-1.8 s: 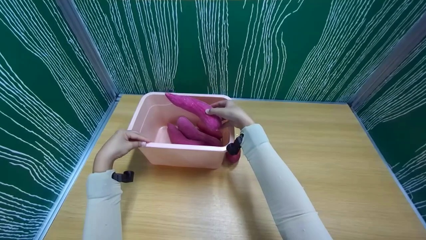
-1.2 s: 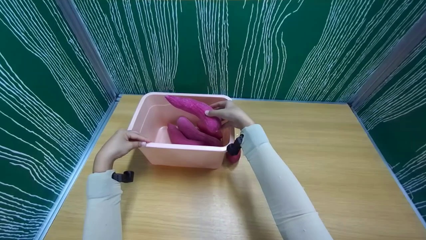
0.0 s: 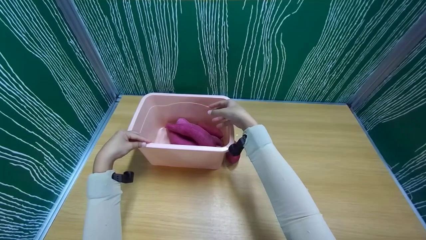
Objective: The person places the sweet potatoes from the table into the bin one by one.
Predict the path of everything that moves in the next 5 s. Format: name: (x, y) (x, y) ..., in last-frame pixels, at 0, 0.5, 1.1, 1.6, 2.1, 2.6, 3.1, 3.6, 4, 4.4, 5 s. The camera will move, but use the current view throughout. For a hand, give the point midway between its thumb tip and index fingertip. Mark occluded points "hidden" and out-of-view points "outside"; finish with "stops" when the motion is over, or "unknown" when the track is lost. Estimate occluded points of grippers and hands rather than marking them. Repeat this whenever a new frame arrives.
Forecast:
right hand: (217, 109) (223, 107) (232, 105) (242, 105) (248, 113) (251, 121) (251, 130) (248, 137) (246, 141) (243, 143) (240, 145)

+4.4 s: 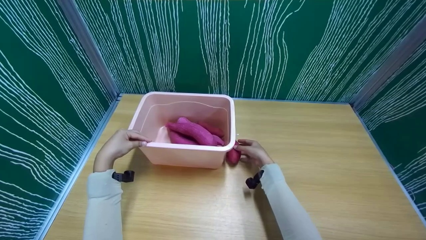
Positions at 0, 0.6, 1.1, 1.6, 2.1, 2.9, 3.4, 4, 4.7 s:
short reddish sweet potato: (234, 153) (232, 154) (232, 154) (232, 154) (232, 154) (238, 148) (242, 141) (245, 133) (246, 124)
right hand: (244, 143) (240, 144) (240, 144) (240, 144) (242, 144) (246, 139) (251, 134) (255, 127) (256, 118)

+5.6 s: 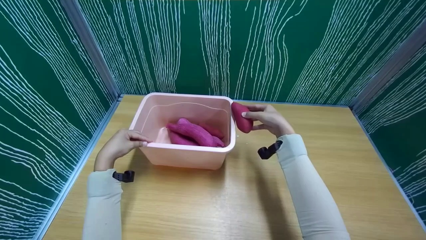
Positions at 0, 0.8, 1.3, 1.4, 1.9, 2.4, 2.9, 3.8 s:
short reddish sweet potato: (242, 117) (230, 113) (223, 112) (222, 112) (216, 110) (212, 109) (211, 109) (213, 123)
right hand: (250, 110) (238, 107) (231, 105) (230, 105) (223, 103) stops

